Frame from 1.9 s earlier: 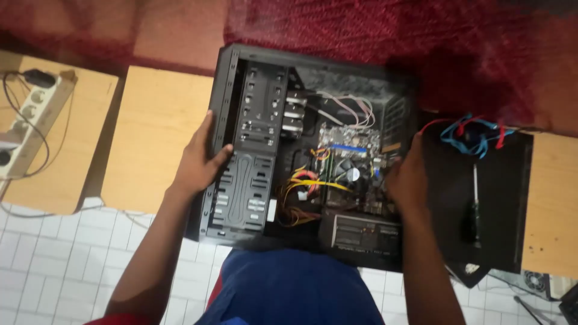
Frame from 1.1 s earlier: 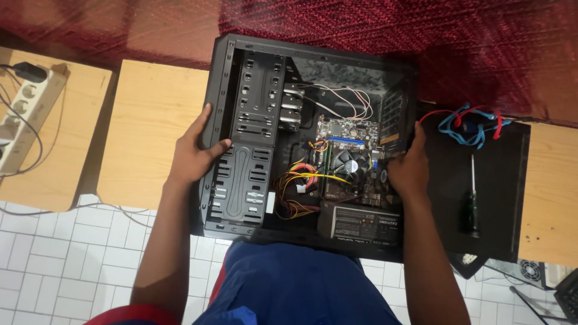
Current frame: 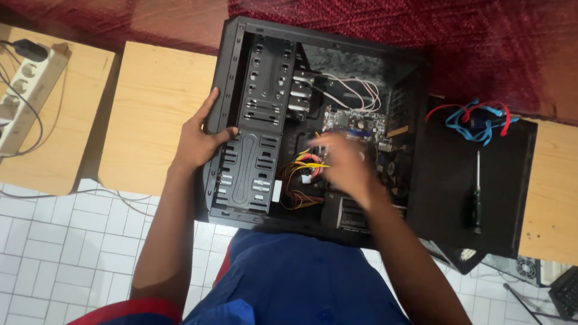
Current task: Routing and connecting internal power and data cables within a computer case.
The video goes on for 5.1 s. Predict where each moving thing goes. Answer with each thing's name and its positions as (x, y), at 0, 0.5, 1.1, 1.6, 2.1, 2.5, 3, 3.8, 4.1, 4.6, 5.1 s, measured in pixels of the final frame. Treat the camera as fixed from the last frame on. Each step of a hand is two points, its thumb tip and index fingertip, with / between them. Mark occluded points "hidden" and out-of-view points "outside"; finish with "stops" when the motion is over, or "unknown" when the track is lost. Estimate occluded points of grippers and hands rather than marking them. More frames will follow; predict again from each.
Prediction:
yellow and black CPU power cable: (307, 164) (302, 181) (307, 180) (312, 183) (318, 181) (338, 173) (334, 156) (290, 142) (288, 144) (295, 140) (353, 140)
multicolored 24-pin power cable: (310, 159) (310, 159) (310, 159) (310, 163) (311, 165) (308, 159) (314, 147) (309, 132) (309, 132) (309, 132) (295, 141)
power lead with white Molex connectors: (306, 179) (306, 179) (306, 179) hidden hidden hidden hidden (319, 172) (329, 168) (336, 201) hidden
left hand: (237, 130)/(216, 88) (236, 129)/(216, 86) (285, 135)/(298, 111) (311, 173)/(307, 165) (296, 172)/(293, 159) (295, 164)/(291, 154) (302, 148)/(303, 144) (283, 104)/(298, 101) (284, 103)/(298, 98) (310, 100)/(317, 106) (351, 142)/(348, 149)
right hand: (331, 169)/(312, 143) (319, 180)/(315, 178) (321, 202)/(310, 198) (326, 220)/(308, 209) (391, 179)/(378, 157) (361, 184)/(359, 167) (356, 162)/(359, 159) (334, 177)/(337, 176) (345, 171)/(348, 171) (356, 217)/(354, 203) (287, 201)/(284, 193)

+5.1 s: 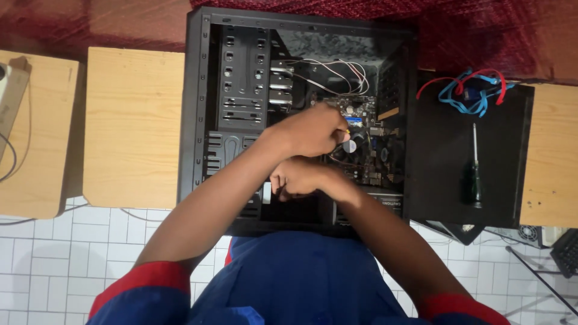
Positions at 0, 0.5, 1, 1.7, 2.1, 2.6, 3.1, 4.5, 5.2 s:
yellow and black CPU power cable: (341, 135) (316, 153) (293, 170) (297, 145) (266, 151) (277, 156) (276, 162) (289, 149) (314, 136)
multicolored 24-pin power cable: (283, 139) (275, 144) (282, 139) (291, 131) stops
left hand: (340, 137)/(337, 144) (365, 164)/(365, 161) (353, 143)/(357, 147) (299, 136)/(305, 152) (242, 108)/(262, 110) (266, 136)/(282, 145) (268, 142)/(284, 148) (302, 106)/(317, 106) (330, 136)/(332, 124)
right hand: (280, 203)/(277, 195) (275, 136)/(279, 130) (264, 132)/(262, 121) (379, 181)/(373, 176) (334, 150)/(333, 151) (321, 126)/(319, 128) (384, 81)/(379, 68) (335, 173)/(332, 170) (322, 187)/(339, 184)

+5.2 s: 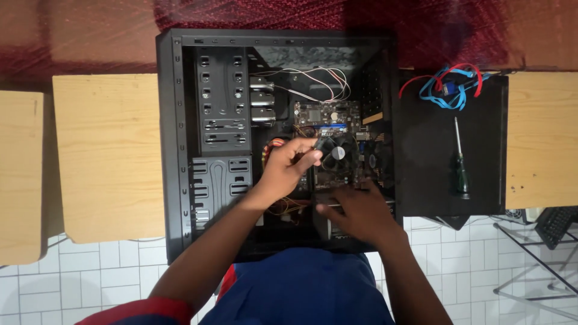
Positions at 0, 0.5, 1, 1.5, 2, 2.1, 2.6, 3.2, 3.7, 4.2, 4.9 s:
yellow and black CPU power cable: (303, 158) (285, 174) (286, 178) (292, 181) (289, 179) stops
left hand: (318, 154)/(319, 142) (347, 181)/(343, 178) (346, 175)/(345, 173) (348, 179)/(349, 175) (352, 177)/(353, 174) (358, 180)/(357, 173) (349, 181)/(342, 180) (348, 181)/(342, 182) (343, 187)/(339, 187) (351, 197)/(349, 197) (359, 187)/(349, 186)
right hand: (316, 206)/(332, 198) (324, 218)/(335, 200) (334, 213)/(341, 196) (342, 217)/(350, 197) (343, 219)/(349, 198) (343, 219)/(349, 198) (349, 222)/(353, 196) (350, 219)/(354, 194) stops

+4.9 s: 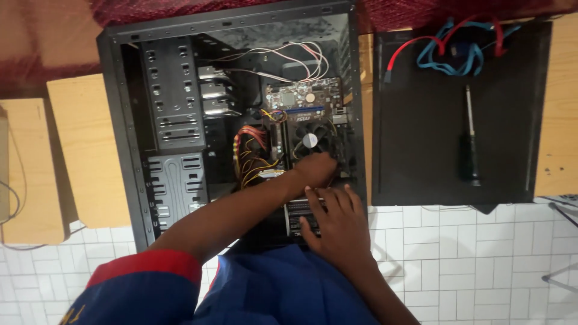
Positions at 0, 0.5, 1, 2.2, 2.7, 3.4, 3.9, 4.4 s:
yellow and black CPU power cable: (262, 168) (260, 170) (260, 170) (249, 201) stops
power lead with white Molex connectors: hidden hidden hidden (276, 168) (277, 164) (280, 158) (277, 171) (273, 186)
left hand: (338, 174)/(329, 173) (323, 183)/(322, 183) (324, 182)/(322, 184) (269, 176)/(261, 144) (285, 164)/(285, 161) (280, 164)/(287, 152) (266, 210)/(285, 182) (261, 162)/(276, 155)
right hand: (303, 218)/(307, 189) (302, 221)/(307, 192) (301, 219)/(306, 192) (302, 219)/(306, 191) (300, 218)/(307, 193) (303, 219)/(305, 192) (304, 198)/(300, 190) (298, 155)/(297, 136)

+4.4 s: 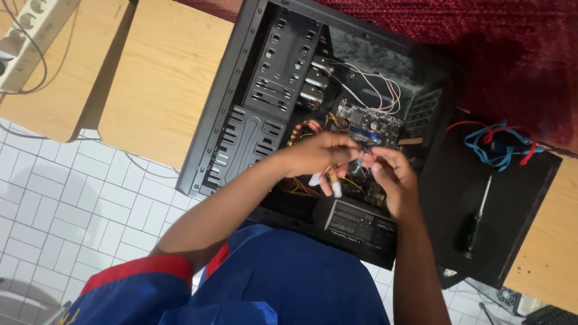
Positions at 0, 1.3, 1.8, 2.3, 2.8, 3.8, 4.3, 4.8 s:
multicolored 24-pin power cable: (308, 125) (308, 125) (308, 125) (308, 125) (325, 138) (333, 134) (323, 130) (325, 127)
power lead with white Molex connectors: (327, 182) (352, 160) (301, 202) stops
left hand: (354, 156)/(362, 156) (294, 118)/(300, 110) (278, 121)/(285, 114) (271, 93)/(279, 88) (318, 127)/(322, 122) (340, 151)/(345, 133) (325, 136)/(329, 124) (319, 130)/(333, 114)
right hand: (373, 165)/(374, 150) (353, 168)/(362, 158) (321, 150)/(314, 149) (359, 110)/(361, 108) (371, 104)/(375, 104) (347, 140)/(350, 120) (330, 152)/(332, 132) (306, 169)/(311, 145)

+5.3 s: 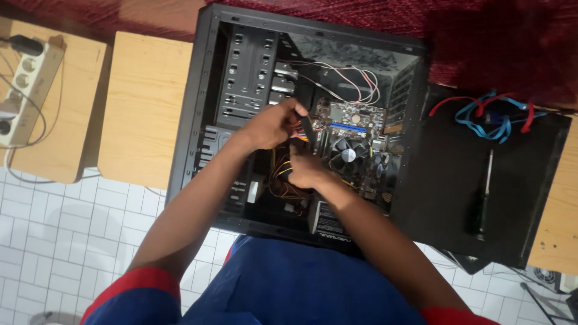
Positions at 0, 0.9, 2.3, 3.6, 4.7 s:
yellow and black CPU power cable: (284, 169) (288, 186) (256, 197) (318, 191) (327, 186)
multicolored 24-pin power cable: (301, 129) (297, 122) (291, 123) (347, 157) (310, 138)
left hand: (295, 137)/(303, 117) (292, 129)/(297, 109) (291, 131)/(294, 106) (341, 154)/(361, 144) (309, 152)/(314, 129)
right hand: (293, 175)/(293, 148) (315, 179)/(305, 178) (298, 197)/(303, 195) (272, 191)/(273, 178) (282, 202)/(278, 193)

